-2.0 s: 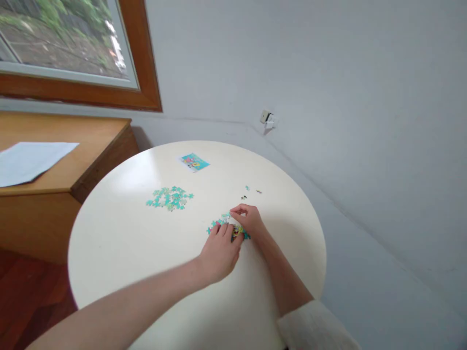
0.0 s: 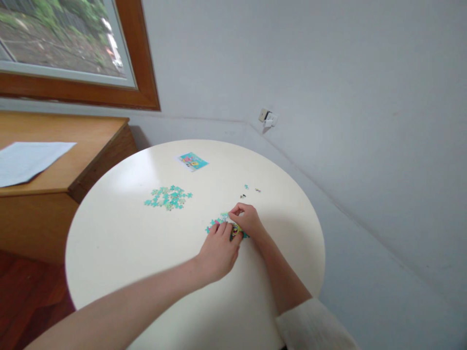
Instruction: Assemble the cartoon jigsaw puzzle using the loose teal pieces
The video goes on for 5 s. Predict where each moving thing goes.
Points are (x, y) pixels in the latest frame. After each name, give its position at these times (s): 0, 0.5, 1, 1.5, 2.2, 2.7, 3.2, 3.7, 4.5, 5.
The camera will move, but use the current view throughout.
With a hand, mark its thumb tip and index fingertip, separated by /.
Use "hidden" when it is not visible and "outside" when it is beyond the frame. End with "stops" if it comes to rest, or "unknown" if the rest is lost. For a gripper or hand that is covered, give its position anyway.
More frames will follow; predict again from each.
right hand: (232, 214)/(232, 216) (231, 214)/(232, 217) (230, 214)/(231, 217) (230, 215)/(231, 217) (232, 206)/(236, 209) (243, 204)/(244, 209) stops

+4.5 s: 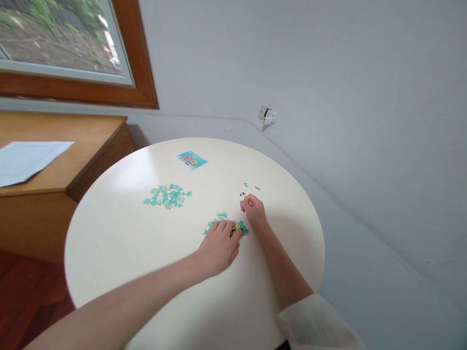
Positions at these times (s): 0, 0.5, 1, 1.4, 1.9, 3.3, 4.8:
left hand: (237, 244)/(237, 236) (237, 245)/(237, 238) (236, 244)/(237, 241) (233, 244)/(238, 240) (233, 245)/(241, 233) (243, 250)/(241, 232) (245, 254)/(240, 232)
right hand: (243, 204)/(247, 206) (242, 204)/(246, 206) (243, 203)/(248, 205) (252, 200)/(253, 199) (250, 202)/(247, 196) (247, 190)/(249, 187) (247, 191)/(246, 189)

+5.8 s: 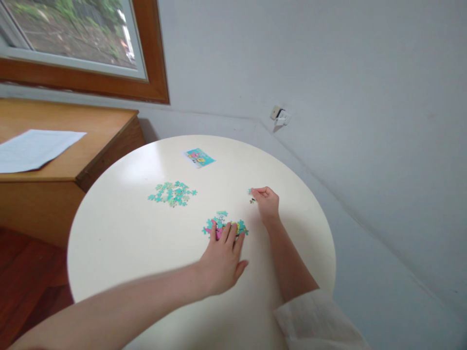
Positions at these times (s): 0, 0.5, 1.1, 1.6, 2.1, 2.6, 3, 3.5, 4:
teal jigsaw piece: (250, 192) (250, 190) (235, 201) (229, 209) (227, 212) (226, 214) stops
right hand: (251, 188)/(255, 192) (250, 190)/(247, 186) (234, 199)/(237, 199) (227, 210)/(227, 207) (227, 212)/(225, 210) (225, 216)/(224, 214) stops

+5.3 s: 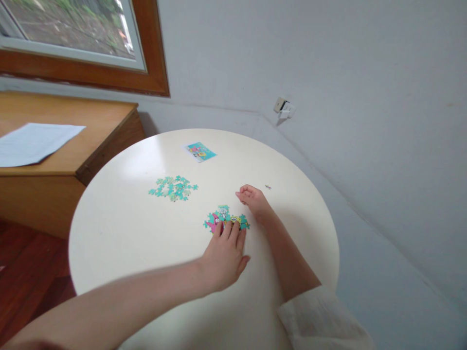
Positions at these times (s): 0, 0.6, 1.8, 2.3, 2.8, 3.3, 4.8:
left hand: (250, 255)/(244, 229) (250, 255)/(245, 229) (250, 255)/(245, 230) (250, 256)/(245, 231) (250, 254)/(249, 232) (248, 252)/(244, 237) (245, 228)/(241, 219)
right hand: (234, 194)/(241, 195) (244, 187)/(248, 191) stops

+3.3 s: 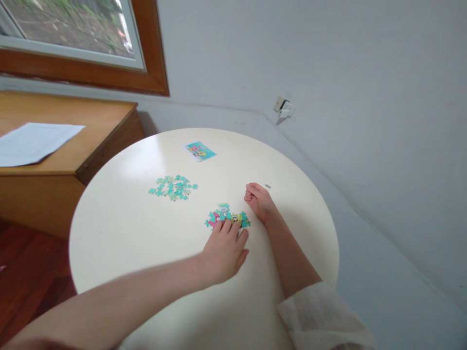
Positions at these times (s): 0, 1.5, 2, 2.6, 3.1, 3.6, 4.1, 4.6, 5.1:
left hand: (248, 250)/(244, 236) (245, 227)/(241, 217) (244, 226)/(236, 230) (248, 220)/(230, 220) (215, 196)/(196, 198) (193, 192)/(180, 195) (161, 178)/(147, 184) (160, 176)/(147, 183) (155, 171)/(141, 181)
right hand: (246, 186)/(250, 190) (246, 185)/(250, 189) (245, 185)/(250, 190) (247, 186)/(251, 189) (249, 186)/(253, 189) (249, 189)/(258, 195) stops

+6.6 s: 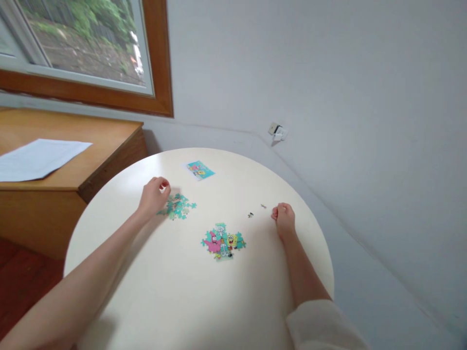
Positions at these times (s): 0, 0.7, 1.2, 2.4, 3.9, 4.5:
teal patterned jigsaw piece: hidden (166, 194) (166, 191) (174, 208) (213, 219) (214, 221)
left hand: (168, 186)/(169, 188) (161, 193)/(164, 194) (161, 191)/(163, 193) (174, 217)/(173, 213) (216, 217)/(217, 214) (213, 219)/(216, 219)

